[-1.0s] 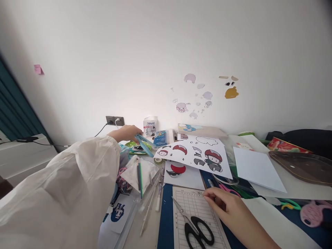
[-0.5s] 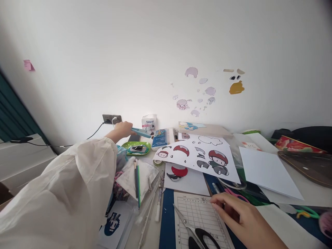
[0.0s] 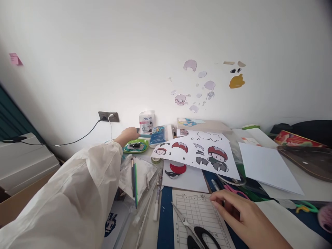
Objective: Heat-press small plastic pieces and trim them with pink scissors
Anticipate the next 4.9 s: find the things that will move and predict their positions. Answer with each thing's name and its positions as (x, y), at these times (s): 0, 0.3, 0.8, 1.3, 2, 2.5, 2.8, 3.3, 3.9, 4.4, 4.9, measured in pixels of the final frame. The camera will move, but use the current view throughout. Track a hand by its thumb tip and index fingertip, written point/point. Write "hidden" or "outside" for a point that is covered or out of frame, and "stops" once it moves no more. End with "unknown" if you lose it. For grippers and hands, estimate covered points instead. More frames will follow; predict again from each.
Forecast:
black scissors: (193, 232) (193, 232) (193, 232) (193, 232) (193, 232) (193, 232) (193, 232) (193, 232) (193, 232) (193, 232) (205, 232)
tiny plastic piece: hidden hidden hidden hidden hidden (193, 203) (193, 204) (194, 208) (191, 207) (185, 206) (188, 206)
left hand: (139, 138)/(137, 135) (141, 143)/(138, 141) (138, 143)/(136, 142) unknown
right hand: (213, 201)/(208, 203) (213, 200)/(209, 204) (214, 200)/(210, 204) (216, 197)/(214, 204) (195, 209)/(196, 205) (197, 199)/(192, 206) (191, 199)/(190, 209) (193, 201)/(193, 219) (200, 200)/(196, 209) (199, 226)/(191, 223) (210, 234)/(202, 225)

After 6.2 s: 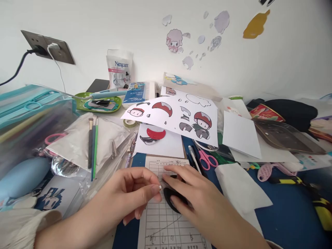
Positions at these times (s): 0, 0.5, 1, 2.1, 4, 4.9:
pink scissors: (204, 158) (204, 158) (204, 158) (204, 158) (212, 165) (196, 192)
black scissors: (174, 193) (169, 198) stops
white pen-shaped craft knife: (195, 160) (195, 160) (203, 178) (181, 175) (193, 161) (193, 161)
tiny plastic piece: (160, 187) (162, 190) (161, 192) (151, 175) (154, 179) (158, 188)
left hand: (172, 187)/(158, 193) (169, 192)/(157, 194) (168, 193)/(158, 195) (158, 175)/(152, 181) (156, 179)/(156, 187) (161, 187)/(165, 197)
right hand: (188, 168)/(187, 161) (200, 164)/(201, 171) (191, 161)/(202, 168) (161, 170)/(163, 178) (195, 179)/(197, 166) (162, 188)/(177, 202)

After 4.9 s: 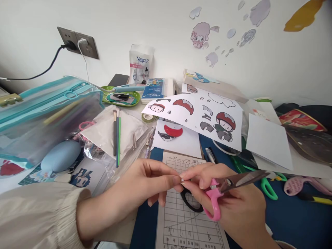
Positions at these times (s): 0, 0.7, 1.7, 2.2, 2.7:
pink scissors: (220, 190) (258, 191) outside (283, 70) (295, 117)
white sheet of pressing paper: hidden (234, 206) outside (252, 84) hidden
tiny plastic piece: (182, 180) (179, 178) (169, 169) hidden hidden
left hand: (185, 180)/(188, 190) (186, 180)/(174, 186) (181, 170)/(160, 181) unknown
right hand: (185, 181)/(203, 196) (236, 185)/(241, 184) outside (283, 51)/(276, 58) (249, 110)/(248, 123)

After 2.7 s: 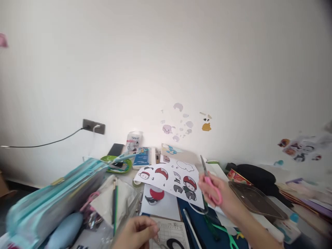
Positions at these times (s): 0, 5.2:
pink scissors: (209, 183) (179, 224)
left hand: (162, 219)/(154, 237) (164, 212)/(162, 224)
right hand: (194, 178)/(197, 186) (175, 222)/outside

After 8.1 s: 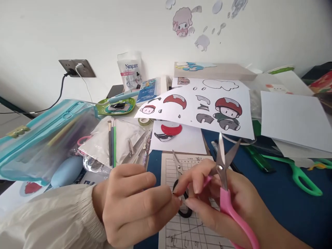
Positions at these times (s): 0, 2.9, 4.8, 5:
pink scissors: (225, 187) (211, 188) hidden hidden
tiny plastic piece: (182, 199) (178, 168) (167, 173) (168, 174)
left hand: (171, 205)/(172, 206) (191, 176)/(177, 184) (185, 192)/(174, 193) (185, 192)/(176, 192)
right hand: (184, 203)/(198, 198) (182, 175)/(185, 181) unknown

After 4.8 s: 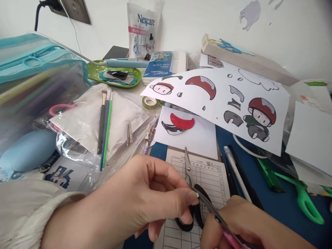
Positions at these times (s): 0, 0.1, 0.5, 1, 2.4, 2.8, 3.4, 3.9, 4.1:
pink scissors: hidden hidden hidden (229, 235) (233, 215) hidden hidden hidden hidden
tiny plastic piece: (198, 196) (198, 197) (198, 200) (198, 200) (190, 198) (214, 188) hidden hidden hidden
left hand: (205, 215)/(188, 214) (204, 213)/(191, 213) (204, 209)/(191, 217) (206, 217)/(191, 221) (202, 206)/(183, 210) unknown

